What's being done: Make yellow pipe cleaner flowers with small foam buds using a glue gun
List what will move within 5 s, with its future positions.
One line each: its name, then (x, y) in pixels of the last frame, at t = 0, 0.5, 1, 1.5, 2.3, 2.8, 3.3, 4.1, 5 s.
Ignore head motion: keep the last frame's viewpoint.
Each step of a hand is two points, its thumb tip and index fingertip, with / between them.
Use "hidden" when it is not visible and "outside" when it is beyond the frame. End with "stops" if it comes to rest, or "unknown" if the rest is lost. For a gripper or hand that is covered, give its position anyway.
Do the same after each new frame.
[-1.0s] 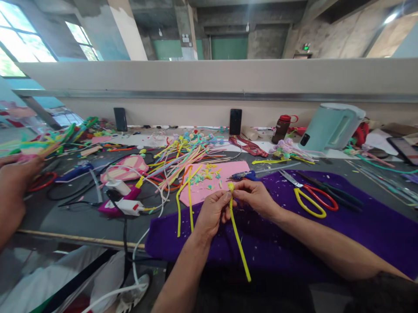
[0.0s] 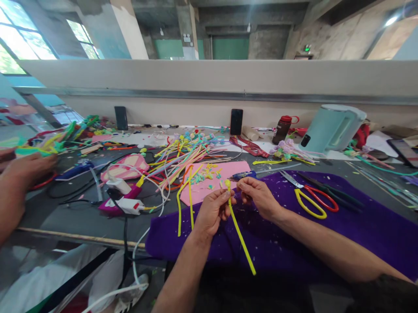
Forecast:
yellow pipe cleaner flower stem: (238, 230) (237, 230) (237, 230) (236, 229) (232, 235) (224, 247) (227, 244) (229, 250) (229, 248)
left hand: (231, 193)/(234, 194) (231, 193)/(235, 195) (232, 193)/(234, 194) (232, 193)/(235, 194) (232, 195)/(236, 197) (237, 203)/(239, 209) (238, 203)/(240, 209) (240, 207)/(244, 214) (236, 203)/(240, 208)
right hand: (241, 184)/(240, 190) (243, 183)/(238, 187) (249, 176)/(251, 188) (267, 158)/(269, 170) (259, 167)/(257, 170) (247, 182)/(246, 185) (246, 187)/(248, 189) (236, 180)/(237, 182) (220, 172)/(219, 172)

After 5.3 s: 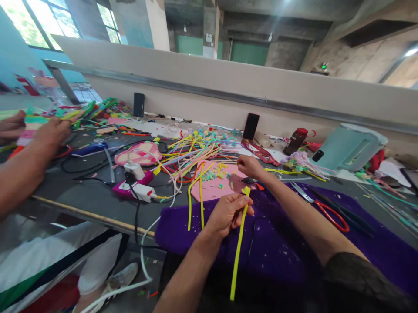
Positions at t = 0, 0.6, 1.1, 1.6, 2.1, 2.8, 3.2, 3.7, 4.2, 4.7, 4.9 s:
yellow pipe cleaner flower stem: (239, 242) (248, 239) (254, 238) (255, 234) (253, 233) (253, 234) (253, 234) (252, 234) (251, 233) (254, 239) (253, 232)
right hand: (240, 167)/(237, 167) (258, 194)/(256, 193) (256, 196)/(255, 199) (254, 197)/(253, 198) (253, 200)/(256, 195) (251, 198)/(254, 198) (251, 198)/(255, 199) (259, 193)/(255, 197) (256, 198)/(257, 203) stops

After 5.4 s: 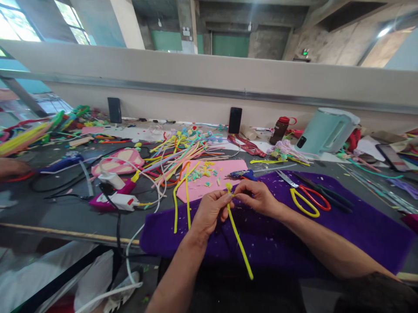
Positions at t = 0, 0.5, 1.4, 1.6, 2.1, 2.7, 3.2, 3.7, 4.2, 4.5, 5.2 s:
yellow pipe cleaner flower stem: (236, 233) (237, 228) (233, 242) (233, 242) (232, 236) (228, 231) (234, 225) (223, 229) (219, 228) (219, 228) (215, 229)
blue hot glue gun: (245, 175) (245, 175) (245, 175) (245, 175) (245, 175) (245, 175) (245, 175) (240, 175) (242, 174) (241, 175) (246, 156)
small yellow bud piece: hidden hidden (238, 201) (238, 201) (235, 195) (232, 196) (229, 197) (225, 197) (225, 197) (225, 196) (218, 196)
left hand: (233, 195)/(232, 203) (233, 195)/(232, 202) (235, 200)/(234, 206) (236, 200)/(234, 206) (232, 195)/(231, 204) (230, 192)/(234, 199) (232, 195)/(234, 198) (227, 192)/(227, 188) (227, 192)/(225, 190) (227, 192)/(225, 190) (220, 191)/(220, 188)
right hand: (238, 197)/(237, 198) (236, 196)/(238, 198) (241, 203)/(239, 202) (241, 202)/(238, 202) (239, 197)/(237, 194) (236, 199)/(236, 200) (235, 205)/(232, 204) (243, 173)/(247, 171) (241, 180)/(250, 181) (243, 181)/(249, 182) (251, 164)/(248, 167)

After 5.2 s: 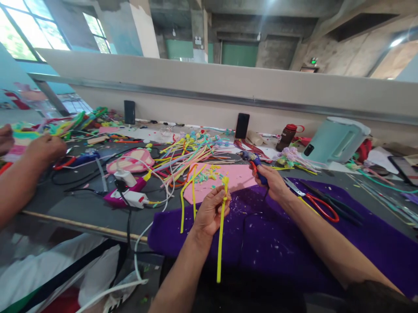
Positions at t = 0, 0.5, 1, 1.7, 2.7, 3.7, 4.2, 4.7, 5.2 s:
blue hot glue gun: (254, 161) (263, 169) (264, 182) (263, 184) stops
right hand: (258, 169)/(255, 172) (258, 189)/(256, 182) (261, 201)/(256, 199) (260, 202)/(258, 203) (258, 203)/(258, 205) (259, 206)/(259, 206) stops

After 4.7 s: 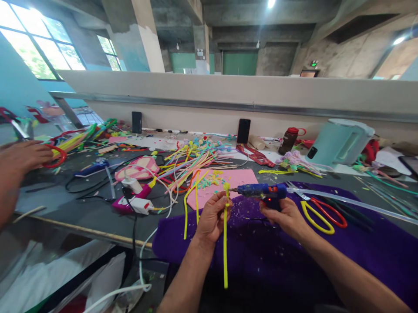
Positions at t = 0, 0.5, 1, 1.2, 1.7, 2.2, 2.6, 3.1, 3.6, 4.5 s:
yellow pipe cleaner flower stem: (225, 236) (225, 235) (223, 236) (222, 235) (222, 236) (218, 239) (218, 240) (226, 237) (227, 239) (245, 242)
blue hot glue gun: (265, 190) (265, 190) (266, 190) (266, 190) (267, 190) (265, 180) (259, 189) (239, 193) stops
small yellow bud piece: (228, 204) (228, 205) (227, 205) (227, 204) (227, 204) (226, 205) (226, 206) (230, 205) (235, 201) (244, 194)
left hand: (229, 199)/(228, 195) (229, 199)/(228, 196) (228, 199)/(228, 197) (229, 199)/(228, 196) (228, 199)/(228, 196) (228, 201)/(229, 197) (228, 202)/(229, 196) (231, 201)/(230, 195) (234, 201)/(235, 198) (239, 204)/(239, 208)
right hand: (263, 209)/(263, 211) (263, 208)/(264, 212) (263, 210)/(265, 214) (263, 209)/(264, 212) (262, 208)/(264, 212) (264, 194)/(263, 195) (263, 194)/(265, 191) (236, 211)/(228, 204) (238, 207)/(235, 207) (249, 192)/(249, 193)

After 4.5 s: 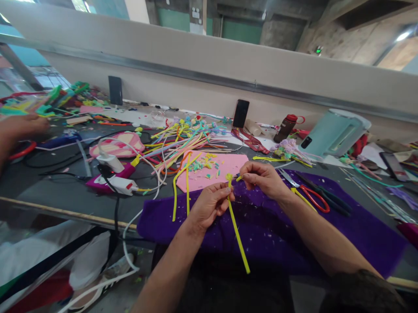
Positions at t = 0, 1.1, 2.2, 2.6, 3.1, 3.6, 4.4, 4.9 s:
yellow pipe cleaner flower stem: (236, 226) (217, 229) (208, 226) (207, 225) (205, 223) (221, 213) stops
left hand: (232, 189)/(232, 193) (234, 192)/(237, 201) (235, 194)/(238, 202) (234, 194)/(238, 201) (231, 193)/(235, 201) (229, 188)/(231, 189) stops
right hand: (245, 177)/(244, 178) (247, 177)/(247, 178) (242, 183)/(243, 185) (242, 183)/(242, 185) (242, 184)/(241, 185) (244, 173)/(241, 173) (236, 188)/(236, 184) (237, 183)/(237, 184)

